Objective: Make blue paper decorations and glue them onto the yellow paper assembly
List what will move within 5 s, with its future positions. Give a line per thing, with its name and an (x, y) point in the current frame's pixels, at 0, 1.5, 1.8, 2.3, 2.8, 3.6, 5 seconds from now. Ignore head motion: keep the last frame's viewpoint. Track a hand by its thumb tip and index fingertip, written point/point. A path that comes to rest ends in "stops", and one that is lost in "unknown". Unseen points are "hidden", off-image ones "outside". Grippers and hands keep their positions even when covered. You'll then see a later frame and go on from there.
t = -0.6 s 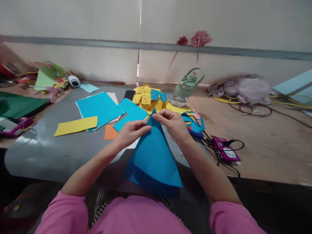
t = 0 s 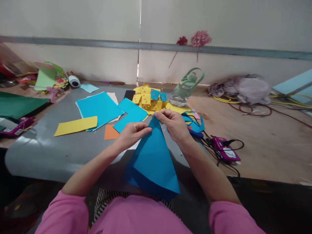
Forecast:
blue paper cone: (153, 161) (150, 160) (150, 160) (156, 153) (156, 150) (154, 151) (148, 140)
left hand: (153, 128)/(145, 135) (153, 127)/(139, 133) (152, 127)/(140, 133) (150, 139)/(136, 143) (150, 144)/(142, 148) (151, 147)/(136, 147) (141, 131)/(134, 135)
right hand: (154, 112)/(154, 117) (150, 116)/(149, 119) (148, 117)/(149, 121) (159, 109)/(162, 115) (160, 106)/(163, 114) (159, 106)/(162, 113) (152, 133)/(153, 131)

